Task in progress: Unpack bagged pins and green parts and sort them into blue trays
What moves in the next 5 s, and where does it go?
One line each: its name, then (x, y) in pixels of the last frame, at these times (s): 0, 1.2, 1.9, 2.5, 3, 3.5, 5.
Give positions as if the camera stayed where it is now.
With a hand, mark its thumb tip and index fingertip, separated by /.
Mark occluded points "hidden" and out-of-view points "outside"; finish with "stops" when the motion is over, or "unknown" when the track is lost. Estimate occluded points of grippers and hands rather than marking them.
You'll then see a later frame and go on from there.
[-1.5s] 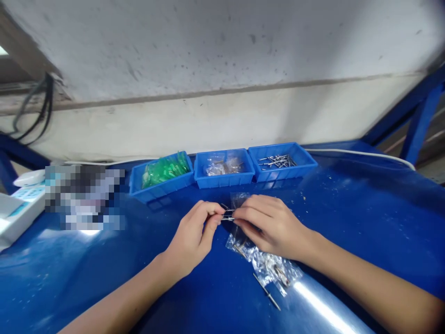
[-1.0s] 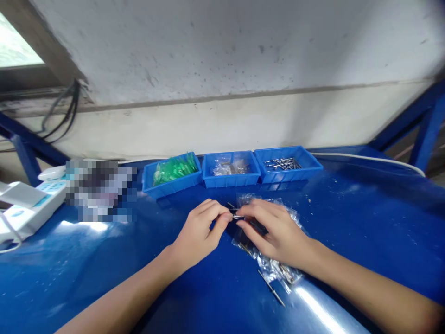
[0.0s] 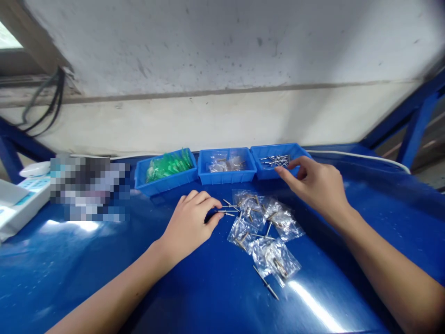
silver metal pin: (227, 211) (233, 213) (238, 204) hidden hidden hidden hidden
left hand: (221, 212)/(221, 211) (222, 209)/(223, 219) (222, 210)/(228, 214) (225, 210)/(228, 215) (227, 213)/(225, 228) (226, 211)/(224, 227) (225, 211)/(226, 211)
right hand: (277, 169)/(288, 171) (243, 216)/(238, 214) (253, 204)/(250, 205) (235, 228)/(229, 215) (238, 221)/(237, 219) (237, 220)/(236, 219) (241, 212)/(238, 210)

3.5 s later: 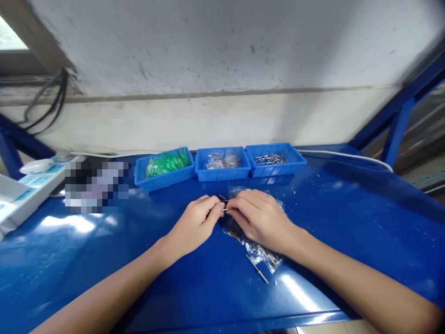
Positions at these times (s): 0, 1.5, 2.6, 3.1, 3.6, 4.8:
silver metal pin: (225, 210) (226, 201) (228, 204) stops
left hand: (221, 204)/(219, 219) (220, 203)/(221, 203) (220, 202)/(222, 210) (217, 200)/(220, 207) (216, 203)/(221, 213) (221, 204)/(224, 205)
right hand: (231, 211)/(230, 212) (234, 203)/(232, 203) (231, 207)/(228, 205) (230, 209)/(229, 205) stops

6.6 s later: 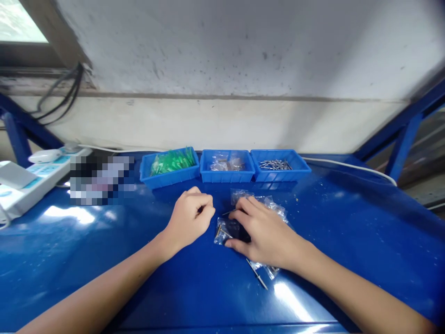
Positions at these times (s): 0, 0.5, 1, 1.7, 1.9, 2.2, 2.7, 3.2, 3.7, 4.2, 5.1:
silver metal pin: (227, 213) hidden hidden hidden (233, 211) (232, 212) (226, 206) (230, 203) (230, 204) (228, 200) (273, 164)
small clear bag of brass pins: (225, 232) (232, 206) (234, 201) (237, 196) (264, 169) (232, 165) hidden hidden hidden hidden hidden
small clear bag of brass pins: (270, 265) (270, 265) (270, 265) (270, 265) (270, 265) (270, 265) (270, 265) (270, 265) (270, 265) (270, 265) (278, 236)
left hand: (208, 205)/(205, 221) (220, 194)/(229, 202) (230, 214)/(232, 217) (227, 212)/(234, 210) (231, 214)/(233, 205) (224, 212)/(226, 214) (218, 202)/(223, 206) (224, 206)/(227, 208) (221, 201)/(222, 207) (222, 202)/(227, 203) (299, 265)/(297, 217)
right hand: (228, 241)/(231, 220) (243, 210)/(240, 214) (236, 205)/(232, 215) (238, 202)/(232, 212) (274, 188)/(265, 180) (258, 175)/(256, 156) (236, 208)/(229, 208) (234, 207)/(230, 206) (232, 210)/(230, 203) (233, 204)/(230, 206) (278, 166)/(276, 162)

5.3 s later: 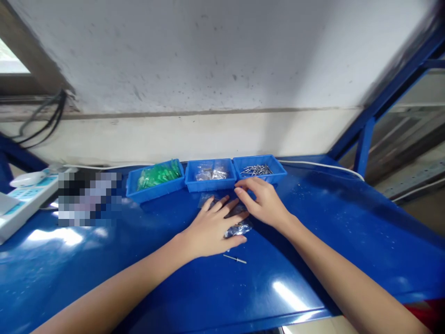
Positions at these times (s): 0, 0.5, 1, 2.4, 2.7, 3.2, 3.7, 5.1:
silver metal pin: hidden hidden (207, 230) (212, 222) (213, 223) (212, 219) (212, 215) (247, 177)
small clear bag of brass pins: (238, 230) (221, 254) stops
small clear bag of brass pins: (207, 200) hidden hidden (190, 209) stops
small clear bag of brass pins: (242, 215) (209, 217) stops
left hand: (244, 240)/(249, 212) (201, 222)/(205, 223) (196, 226)/(196, 231) (205, 222)/(212, 224) (206, 224)/(211, 225) (204, 221)/(210, 224) (203, 220)/(205, 218) (211, 233)/(205, 235)
right hand: (238, 190)/(235, 188) (219, 234)/(217, 223) (224, 253)/(213, 253) (222, 208)/(218, 203) (217, 214)/(217, 209) (217, 220)/(210, 218) (219, 214)/(218, 219) (245, 183)/(249, 166)

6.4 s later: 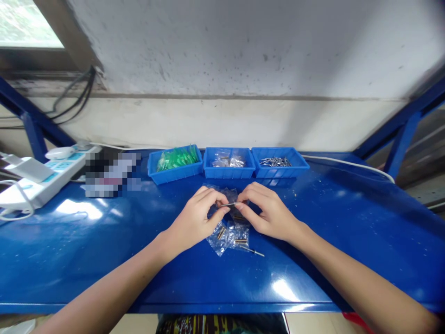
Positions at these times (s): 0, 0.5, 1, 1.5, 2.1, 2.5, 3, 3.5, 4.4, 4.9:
silver pin with dark sleeve: (252, 251) (252, 251) (252, 251) (252, 251) (252, 251) (252, 251) (255, 254) (232, 212) (234, 210) (232, 206)
silver metal pin: (230, 205) (232, 204) (232, 203) (231, 205) (233, 204) (231, 206) (281, 169) hidden hidden hidden
left hand: (227, 208)/(227, 208) (223, 202)/(224, 210) (223, 203)/(224, 205) (221, 201)/(221, 208) (223, 204)/(227, 198) (221, 202)/(223, 206) (258, 256)/(259, 260) (227, 206)/(227, 199) (227, 208)/(228, 211) (222, 201)/(222, 210)
right hand: (240, 206)/(239, 208) (239, 208)/(235, 206) (240, 208)/(236, 206) (240, 209)/(233, 209) (240, 207)/(237, 207) (237, 210)/(235, 211) (287, 167)/(286, 171) (236, 218)/(233, 214) (237, 213)/(234, 214) (234, 211)/(233, 207)

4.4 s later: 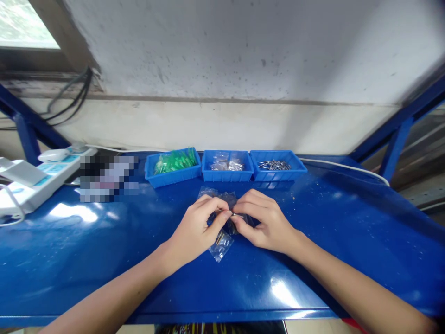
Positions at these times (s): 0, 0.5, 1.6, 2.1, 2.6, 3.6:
silver pin with dark sleeve: (233, 215) (231, 211) (276, 170) hidden hidden hidden
small clear bag of brass pins: (211, 206) (211, 206) (211, 206) (207, 207) (227, 200) (230, 200)
left hand: (226, 213)/(227, 216) (221, 205)/(220, 215) (209, 192)/(211, 190) (210, 208)/(209, 198) (221, 212)/(226, 218) (217, 208)/(226, 210)
right hand: (236, 218)/(233, 219) (233, 216)/(231, 212) (278, 172)/(275, 174) (244, 194)/(242, 184) (231, 211)/(230, 215) (233, 210)/(229, 215)

